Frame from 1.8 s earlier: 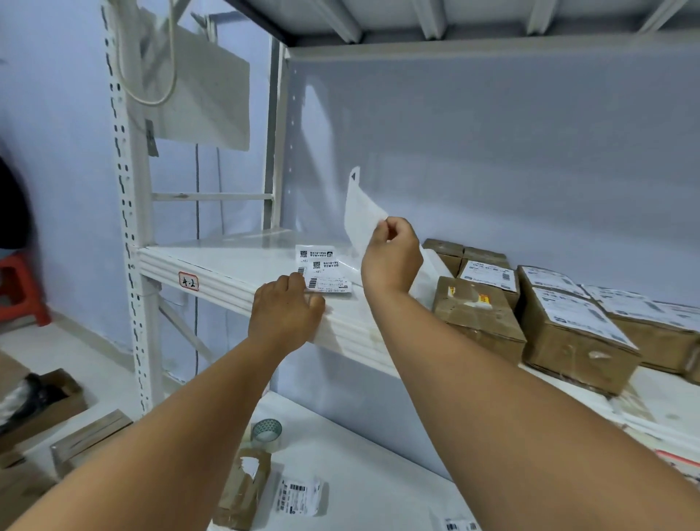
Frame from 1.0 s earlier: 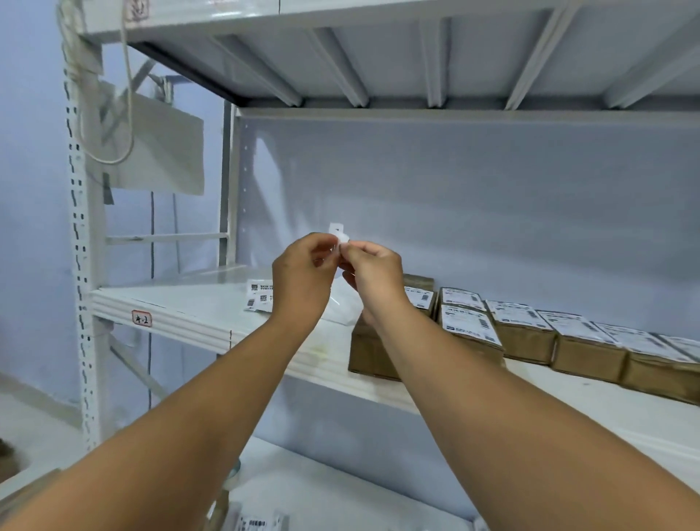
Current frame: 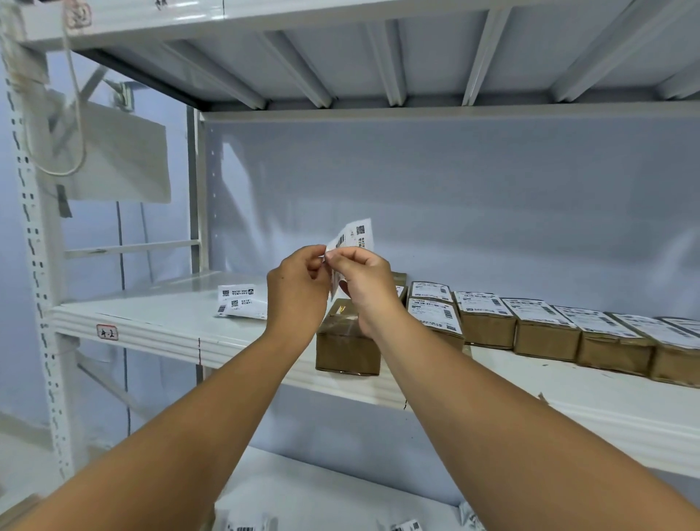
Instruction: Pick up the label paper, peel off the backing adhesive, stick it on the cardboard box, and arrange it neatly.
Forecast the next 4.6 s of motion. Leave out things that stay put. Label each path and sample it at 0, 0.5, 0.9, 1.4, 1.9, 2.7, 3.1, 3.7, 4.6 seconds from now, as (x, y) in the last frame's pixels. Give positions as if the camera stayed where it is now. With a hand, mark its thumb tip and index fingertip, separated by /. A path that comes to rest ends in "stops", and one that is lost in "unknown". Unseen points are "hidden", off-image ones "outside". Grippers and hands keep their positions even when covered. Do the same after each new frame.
white printed shipping label: (352, 239) (350, 271) (336, 281) (340, 271) (307, 274) (249, 244) (252, 246) (341, 263) (354, 301)
white label backing sheet: hidden hidden hidden (349, 268) (362, 278) (321, 266) (309, 289) stops
left hand: (322, 259)/(334, 248) (304, 270)/(314, 253) (292, 269)/(297, 251) (334, 258)/(345, 266) (272, 273)/(286, 258) (247, 251)/(248, 226) (259, 272)/(285, 266) (326, 285)/(350, 291) (319, 344)/(347, 330)
right hand: (325, 254)/(326, 256) (395, 251)/(391, 246) (377, 264)/(375, 253) (352, 269)/(355, 253) (406, 286)/(379, 265) (349, 252)/(328, 239) (305, 264)/(300, 262) (351, 273)/(362, 263) (382, 293)/(358, 304)

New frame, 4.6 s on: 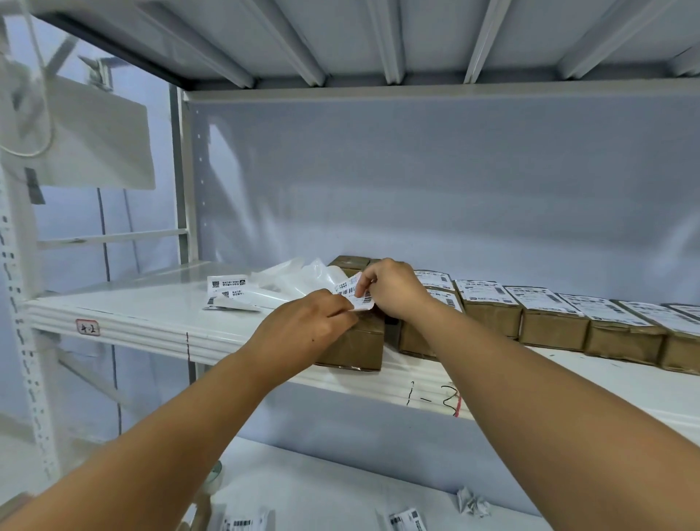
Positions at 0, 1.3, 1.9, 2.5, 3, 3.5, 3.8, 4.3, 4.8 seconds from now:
white printed shipping label: (352, 291) (357, 300) (354, 300) (353, 302) (346, 294) (352, 290) (349, 289) (348, 283) (347, 275)
left hand: (316, 338)/(346, 323) (324, 335)/(358, 324) (344, 327)/(371, 327) (349, 333)/(370, 324) (357, 326)/(381, 323) (354, 334)/(361, 321) (358, 332)/(316, 254) (366, 340)/(324, 259) (362, 336)/(344, 277)
right hand: (382, 283)/(357, 294) (379, 285)/(358, 288) (372, 295)/(354, 297) (376, 290)/(358, 298) (377, 290)/(365, 284) (377, 269)/(346, 266) (363, 269)/(345, 259) (355, 262)/(344, 251) (353, 246)/(341, 245)

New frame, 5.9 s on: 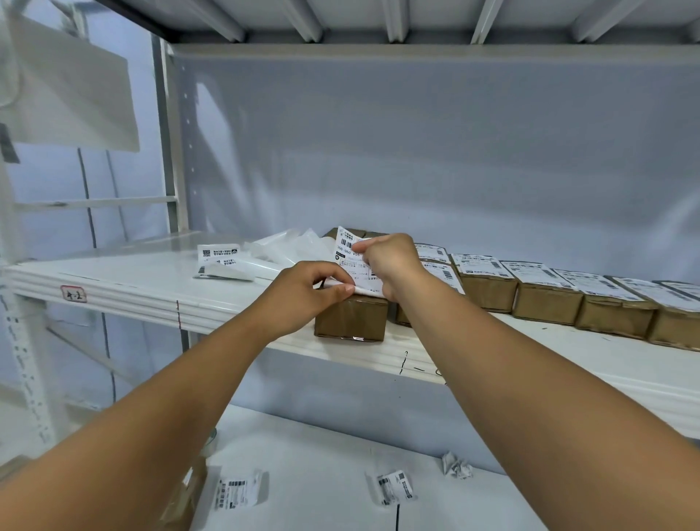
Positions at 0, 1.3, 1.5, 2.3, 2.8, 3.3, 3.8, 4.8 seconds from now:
white printed shipping label: (355, 263) (348, 273) (345, 274) (334, 271) (353, 278) stops
left hand: (353, 285)/(356, 290) (350, 298)/(367, 294) (341, 306)/(370, 289) (329, 306)/(363, 279) (335, 307)/(363, 280) (338, 311)/(344, 285) (344, 284)/(344, 300) (347, 282)/(345, 271)
right hand: (371, 258)/(351, 248) (369, 256)/(358, 252) (369, 257)/(364, 264) (353, 257)/(351, 243) (366, 250)/(351, 249) (365, 263)/(368, 270) (349, 278)/(354, 285) (350, 277)/(369, 265)

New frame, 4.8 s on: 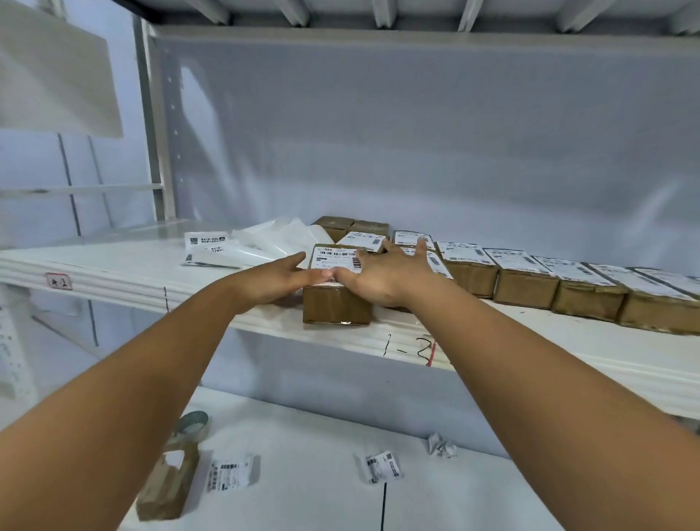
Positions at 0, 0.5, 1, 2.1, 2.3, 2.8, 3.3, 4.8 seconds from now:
white printed shipping label: (336, 264) (358, 228) (525, 249) (500, 282) (500, 282) hidden hidden hidden
taped brown cardboard box: (337, 290) (360, 250) (540, 277) (525, 306) stops
left hand: (333, 270)/(331, 259) (358, 251)/(340, 211) (509, 277)/(478, 230) (483, 299)/(458, 268) (479, 300)/(454, 267) (411, 246)/(414, 232) (351, 253)/(345, 247) (341, 258)/(355, 251)
right hand: (335, 265)/(356, 253) (360, 230)/(370, 214) (539, 244)/(533, 236) (511, 273)/(502, 274) (505, 274)/(512, 267) (457, 245)/(451, 245) (374, 224)/(382, 227) (351, 224)/(370, 220)

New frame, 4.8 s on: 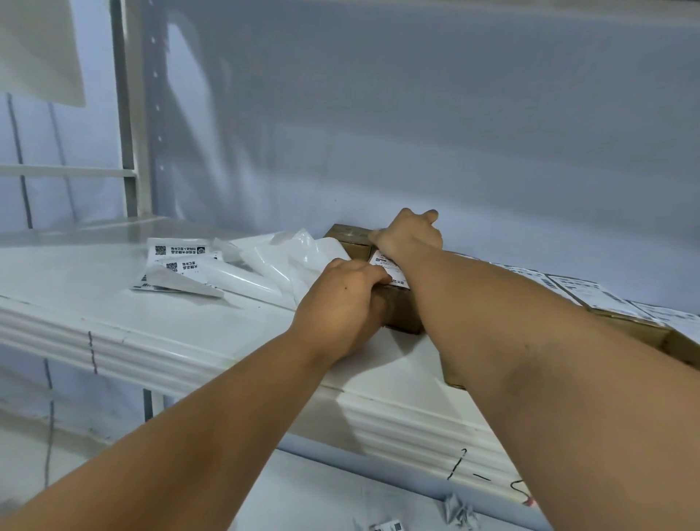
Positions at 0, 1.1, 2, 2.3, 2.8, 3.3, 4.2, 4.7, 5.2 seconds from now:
cardboard box with yellow sticker and handwriting: hidden (427, 158) (387, 197) (379, 186) (383, 206) (373, 290) (377, 383) (418, 346) (418, 346)
left hand: (373, 294)/(388, 280) (386, 316)/(404, 274) (492, 391)/(483, 300) (503, 391)/(482, 300) (368, 250)/(352, 240) (413, 309)/(373, 248) (320, 390)/(347, 345) (160, 309)/(124, 259) (143, 269)/(134, 291)
right hand: (376, 237)/(399, 232) (412, 160)/(431, 165) (395, 181)/(410, 184) (383, 160)/(400, 164) (416, 172)/(420, 176) (393, 290)/(391, 264) (356, 308)/(337, 279) (230, 319)/(206, 304) (240, 289)/(229, 282)

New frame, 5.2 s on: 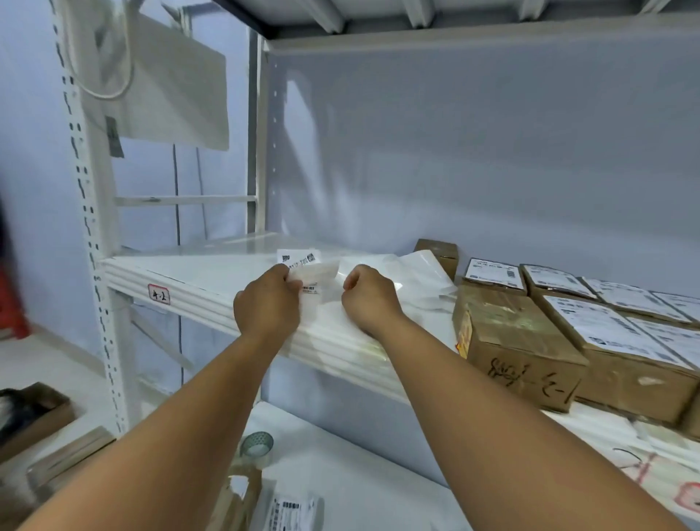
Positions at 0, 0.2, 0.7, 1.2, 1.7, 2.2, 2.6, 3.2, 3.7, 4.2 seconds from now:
white printed shipping label: (303, 266) (302, 259) (312, 251) (311, 250) (298, 261) (296, 260) (284, 246) (276, 244) (300, 242) (357, 194)
white label backing sheet: hidden hidden hidden hidden (337, 263) (325, 267) (371, 250) (381, 260) (435, 280) (435, 280)
left hand: (288, 275)/(284, 291) (281, 270)/(287, 279) (289, 284)/(308, 259) (331, 284)/(332, 281) (310, 271)/(309, 283) (287, 263)/(289, 278) (234, 264)/(245, 272) (272, 259)/(278, 269) (305, 266)/(293, 228) (390, 234)/(396, 183)
right hand: (356, 292)/(345, 287) (343, 292)/(339, 270) (344, 270)/(336, 268) (342, 269)/(336, 262) (310, 282)/(333, 246) (352, 279)/(339, 275) (411, 270)/(410, 260) (383, 281)/(374, 267) (359, 247)/(352, 249) (384, 188)/(396, 196)

